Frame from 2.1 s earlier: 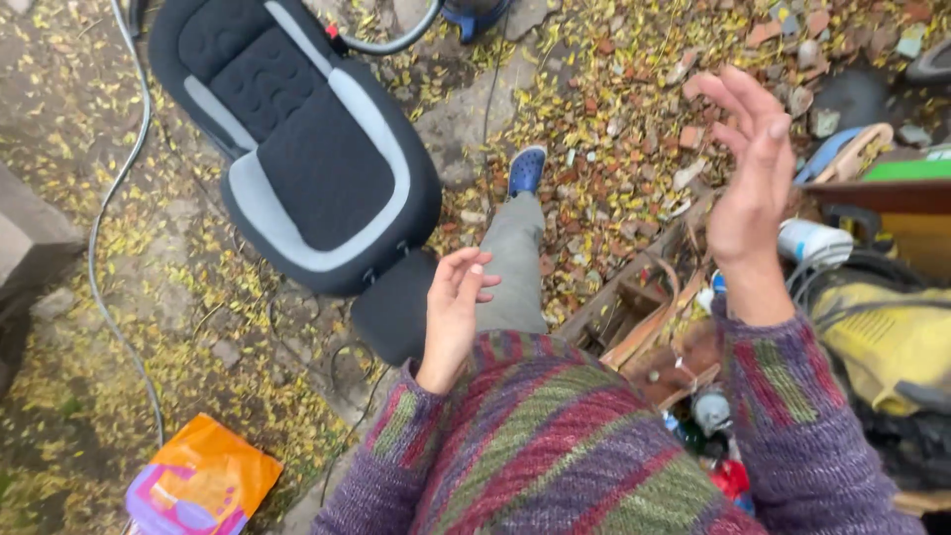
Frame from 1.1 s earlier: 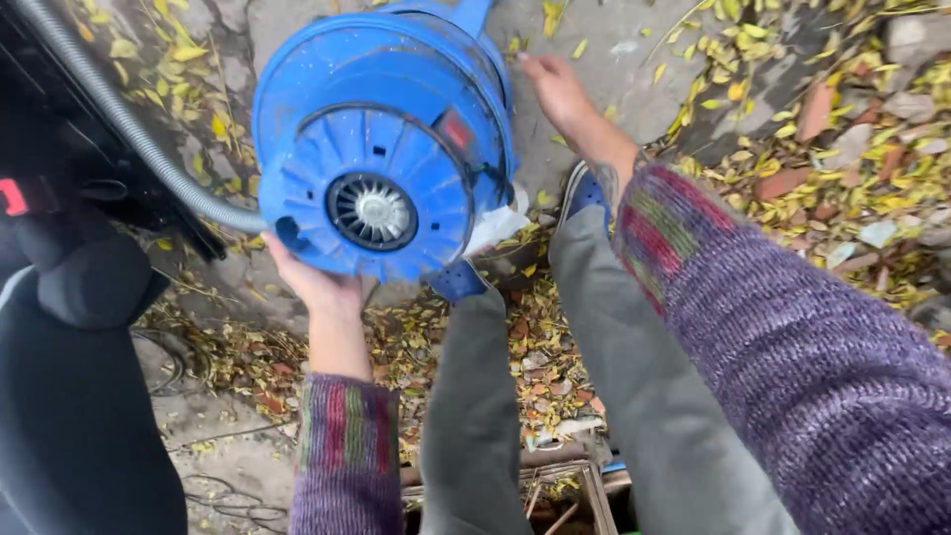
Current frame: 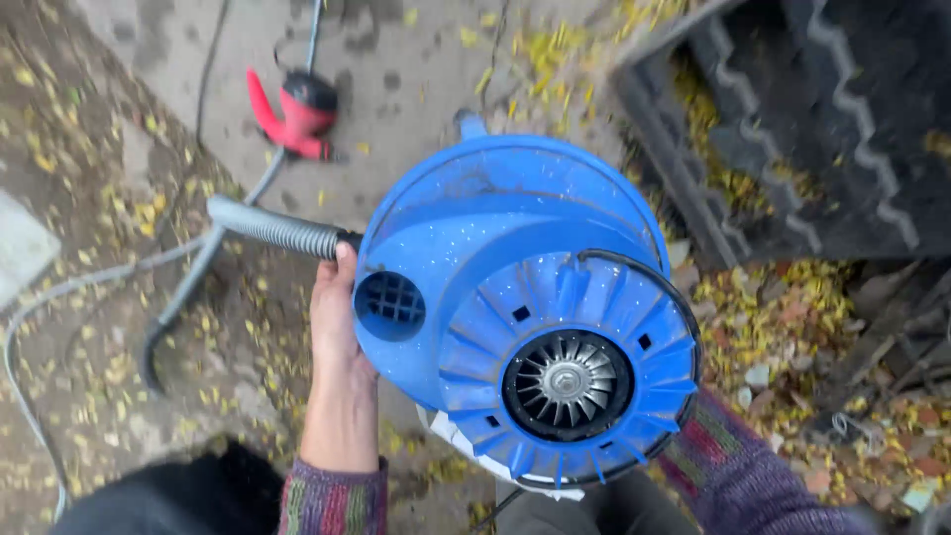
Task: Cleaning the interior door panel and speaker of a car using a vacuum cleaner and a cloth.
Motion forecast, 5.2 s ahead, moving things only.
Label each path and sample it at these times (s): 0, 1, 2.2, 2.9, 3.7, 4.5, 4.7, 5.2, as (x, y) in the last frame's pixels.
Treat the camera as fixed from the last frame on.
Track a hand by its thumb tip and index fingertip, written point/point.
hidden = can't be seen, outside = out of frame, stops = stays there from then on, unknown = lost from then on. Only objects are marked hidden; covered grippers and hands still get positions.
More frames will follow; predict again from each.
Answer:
blue canister vacuum cleaner: (520, 305) (614, 139) (679, 71) outside hidden hidden hidden hidden
grey vacuum hose with black nozzle: (217, 230) (341, 23) outside (455, 33) (455, 33) hidden hidden hidden
black power cord with plug: hidden (493, 331) (583, 270) (444, 423) (398, 474) stops
white paper bag with red label: (475, 449) hidden hidden (401, 414) (401, 414) (401, 414) hidden hidden
left hand: (327, 236)/(342, 239) outside outside (516, 329)/(499, 285) outside outside outside outside
right hand: (632, 118)/(606, 115) (632, 107)/(619, 88) (766, 163)/(751, 156) (647, 302)/(641, 276) outside outside outside outside

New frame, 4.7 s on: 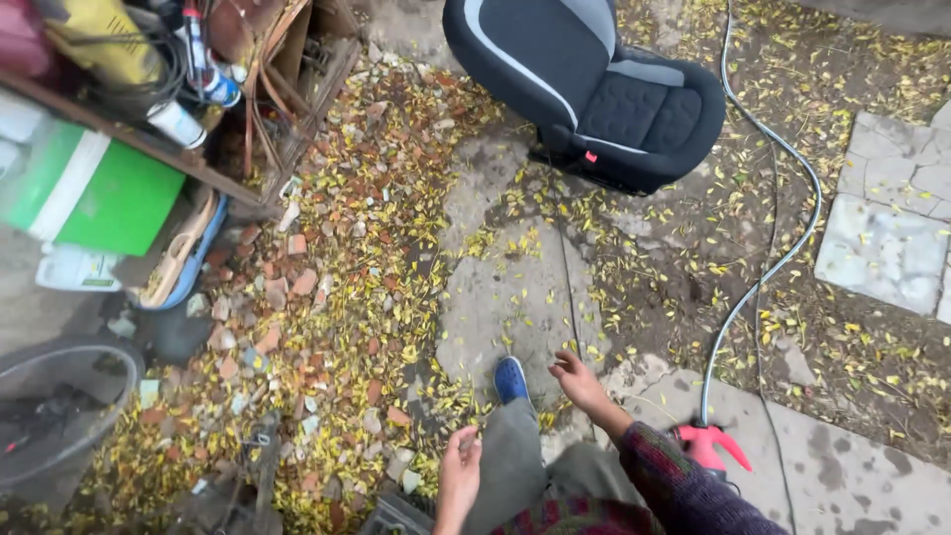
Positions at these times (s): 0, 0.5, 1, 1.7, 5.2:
black power cord with plug: (569, 282) (569, 282) (556, 271) (445, 112) hidden
left hand: (480, 436)/(477, 422) (486, 213)/(489, 216) (487, 196)/(490, 201) (436, 95)/(446, 100) unknown
right hand: (551, 361)/(555, 347) (559, 219)/(570, 222) (528, 197)/(536, 200) (431, 119)/(432, 132) unknown

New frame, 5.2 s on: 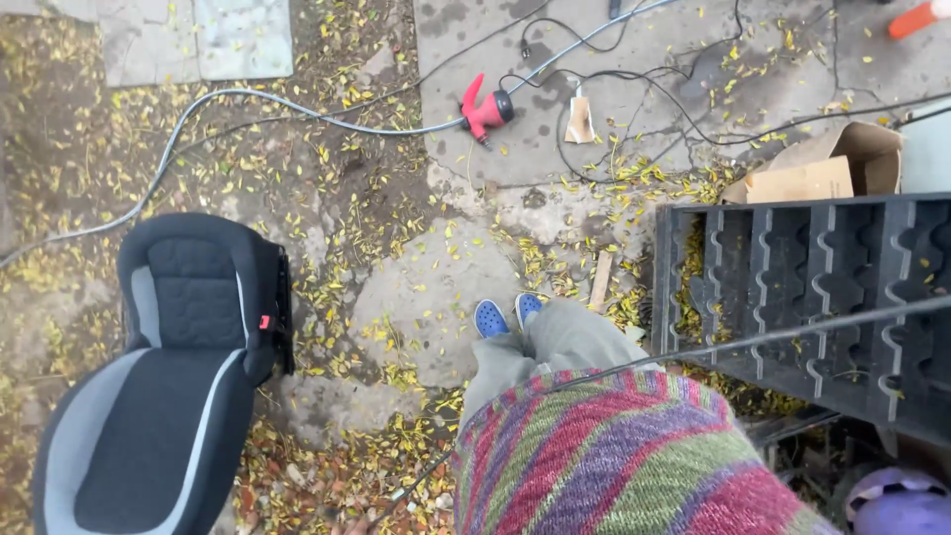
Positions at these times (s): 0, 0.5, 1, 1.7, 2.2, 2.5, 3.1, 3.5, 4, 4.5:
black power cord with plug: hidden (511, 256) outside outside outside outside outside outside outside outside

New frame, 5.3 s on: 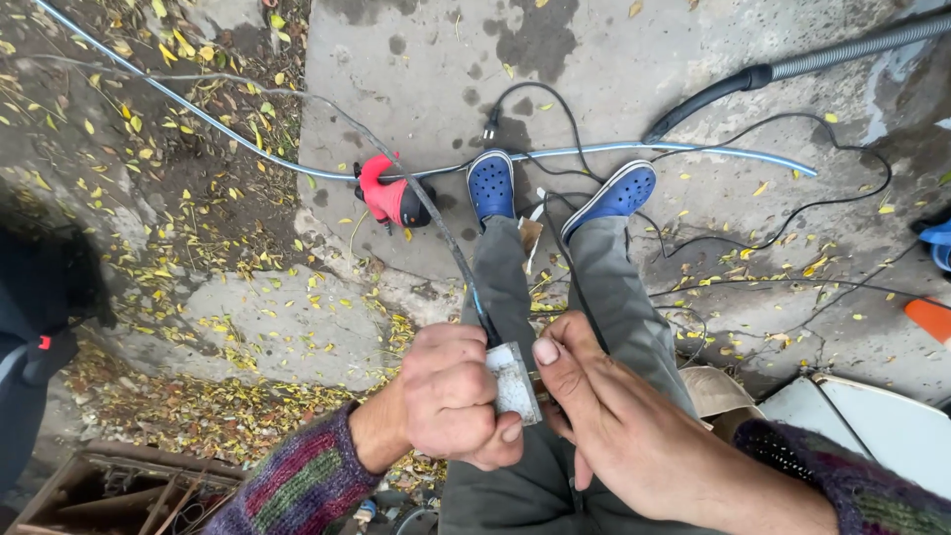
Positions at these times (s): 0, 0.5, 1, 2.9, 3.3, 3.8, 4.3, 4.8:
black power cord with plug: (553, 383) (589, 376) (612, 393) (653, 225) stops
white extension socket with grey cord: (511, 385) (532, 365) (567, 386) outside stops
left hand: (522, 409)/(469, 420) (480, 324)/(492, 360) (547, 313)/(586, 280) (709, 333)/(689, 274) unknown
right hand: (553, 347)/(550, 380) (684, 313)/(475, 282) (673, 303)/(584, 284) (843, 320)/(853, 262) outside outside outside outside

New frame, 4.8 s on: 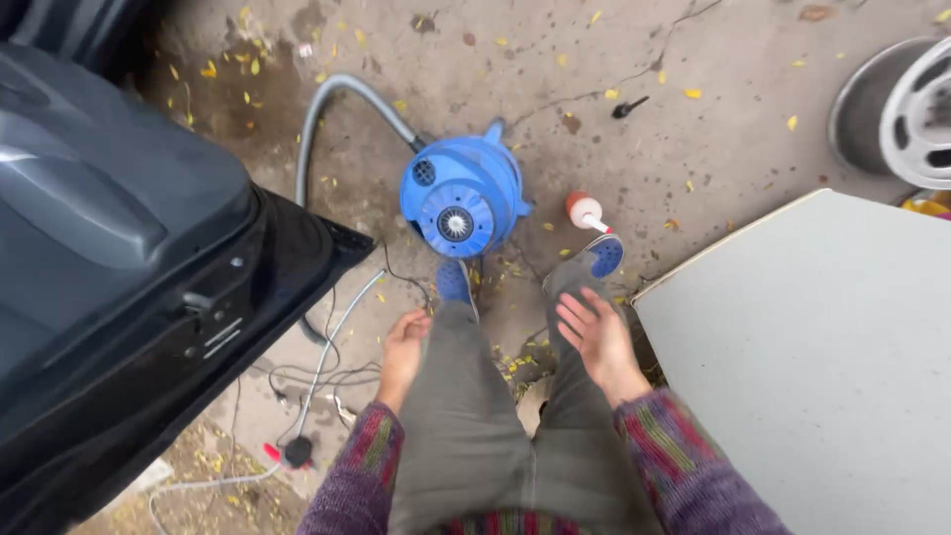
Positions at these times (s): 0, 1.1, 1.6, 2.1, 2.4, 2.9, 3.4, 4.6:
blue canister vacuum cleaner: (461, 196) (461, 196) (461, 196) (461, 196) (461, 196) (461, 196) (461, 196) (475, 181)
white paper bag with red label: (345, 413) (345, 413) (345, 413) (358, 424) (360, 410) (429, 347) (395, 260) (422, 211)
left hand: (419, 325)/(424, 313) (374, 510)/(382, 505) (393, 482)/(396, 481) (395, 422)/(383, 427) (373, 434)/(375, 429) (413, 378)/(424, 367) (401, 266)/(399, 261) (433, 224)/(413, 217)
right hand: (591, 299)/(578, 291) (489, 256)/(500, 258) unknown

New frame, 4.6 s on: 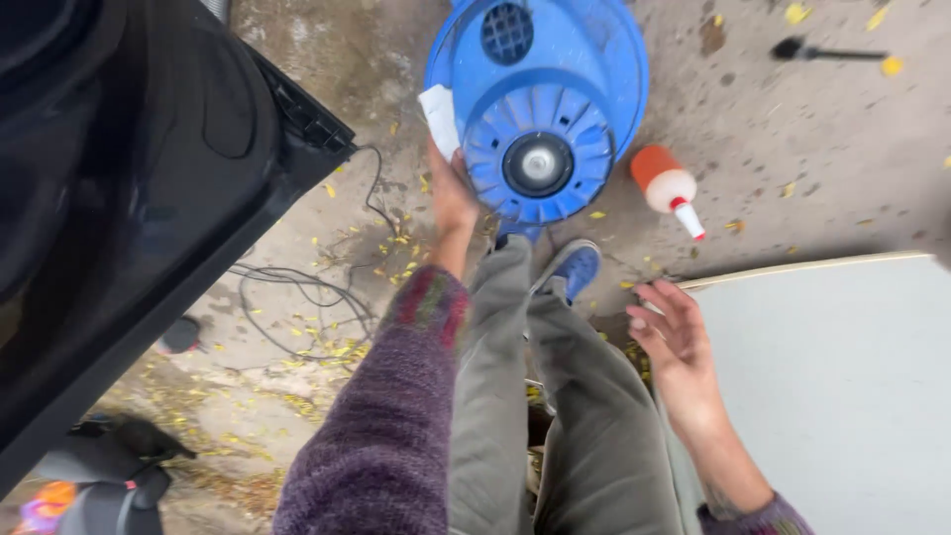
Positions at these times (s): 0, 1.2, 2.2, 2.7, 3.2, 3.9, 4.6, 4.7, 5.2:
blue canister vacuum cleaner: (538, 104) (503, 48) stops
white paper bag with red label: (440, 119) (409, 92) (409, 92) (409, 92) hidden hidden hidden hidden hidden
left hand: (452, 147)/(423, 124) outside unknown
right hand: (641, 322)/(655, 279) outside unknown

